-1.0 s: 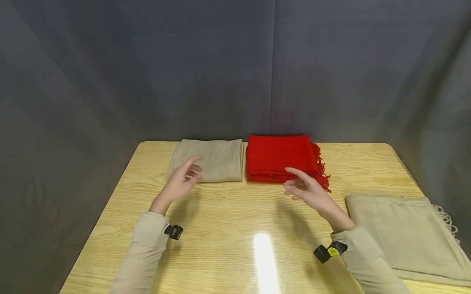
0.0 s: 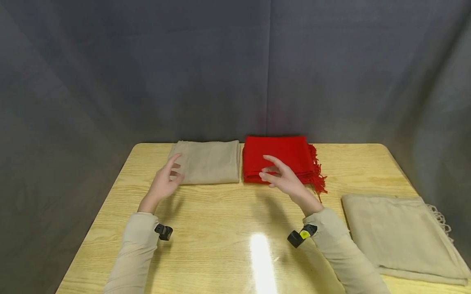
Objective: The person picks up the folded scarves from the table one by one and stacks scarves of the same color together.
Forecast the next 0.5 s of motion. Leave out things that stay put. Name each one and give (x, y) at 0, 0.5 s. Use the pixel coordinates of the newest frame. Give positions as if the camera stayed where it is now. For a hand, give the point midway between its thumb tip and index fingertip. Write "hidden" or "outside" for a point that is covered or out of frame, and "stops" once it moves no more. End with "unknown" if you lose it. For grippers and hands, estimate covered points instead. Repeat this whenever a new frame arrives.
right hand: (261, 164) (249, 160)

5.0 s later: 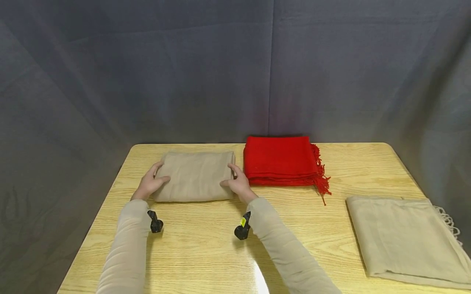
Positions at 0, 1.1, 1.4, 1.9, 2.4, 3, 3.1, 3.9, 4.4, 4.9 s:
folded beige scarf: (195, 176) (197, 184) (197, 184) (196, 184) (196, 185) (195, 185) (195, 185) (196, 185) stops
left hand: (171, 168) (180, 173) (180, 173) (179, 174) (178, 173) stops

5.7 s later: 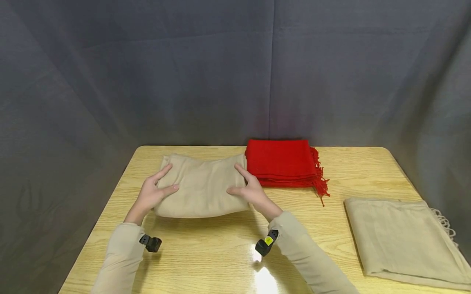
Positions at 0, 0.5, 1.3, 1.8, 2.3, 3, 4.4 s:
folded beige scarf: (202, 187) (204, 188) (208, 188) (213, 190) (218, 192) (226, 197) (244, 209)
left hand: (180, 173) (180, 174) (181, 174) (185, 176) (189, 178) (194, 183) (209, 195)
right hand: (233, 175) (235, 176) (243, 177) (250, 178) (255, 180) (263, 186) (280, 199)

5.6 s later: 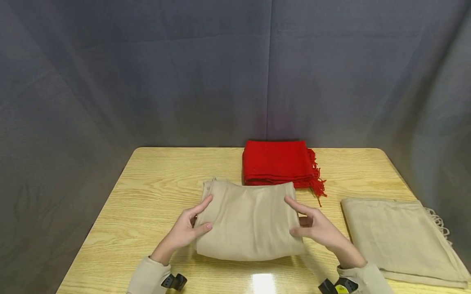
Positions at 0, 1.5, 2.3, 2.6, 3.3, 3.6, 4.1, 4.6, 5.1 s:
folded beige scarf: (249, 220) (255, 234) stops
left hand: (215, 206) (223, 219) (215, 224) (213, 213) (231, 204) (244, 204) (264, 205) (278, 203) (301, 204)
right hand: (285, 211) (289, 223) (302, 224) (307, 223) (325, 219) (334, 217) (348, 216) (361, 217) (374, 214)

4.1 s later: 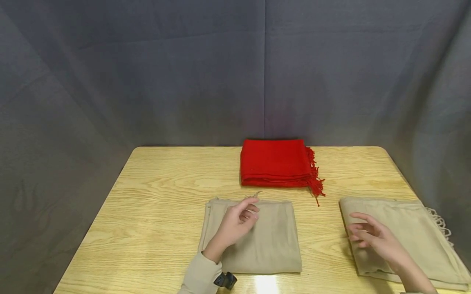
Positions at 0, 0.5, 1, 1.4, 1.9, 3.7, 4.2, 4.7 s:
folded beige scarf with fringe: (400, 240) (400, 240) (400, 240) (400, 240) (400, 240) (400, 240) (394, 240) (388, 240)
left hand: (259, 205) (274, 204) (296, 204) (306, 205) (319, 203) (337, 215) (337, 217) (338, 219)
right hand: (345, 216) (359, 217) (372, 214) (382, 216) (391, 216) unknown

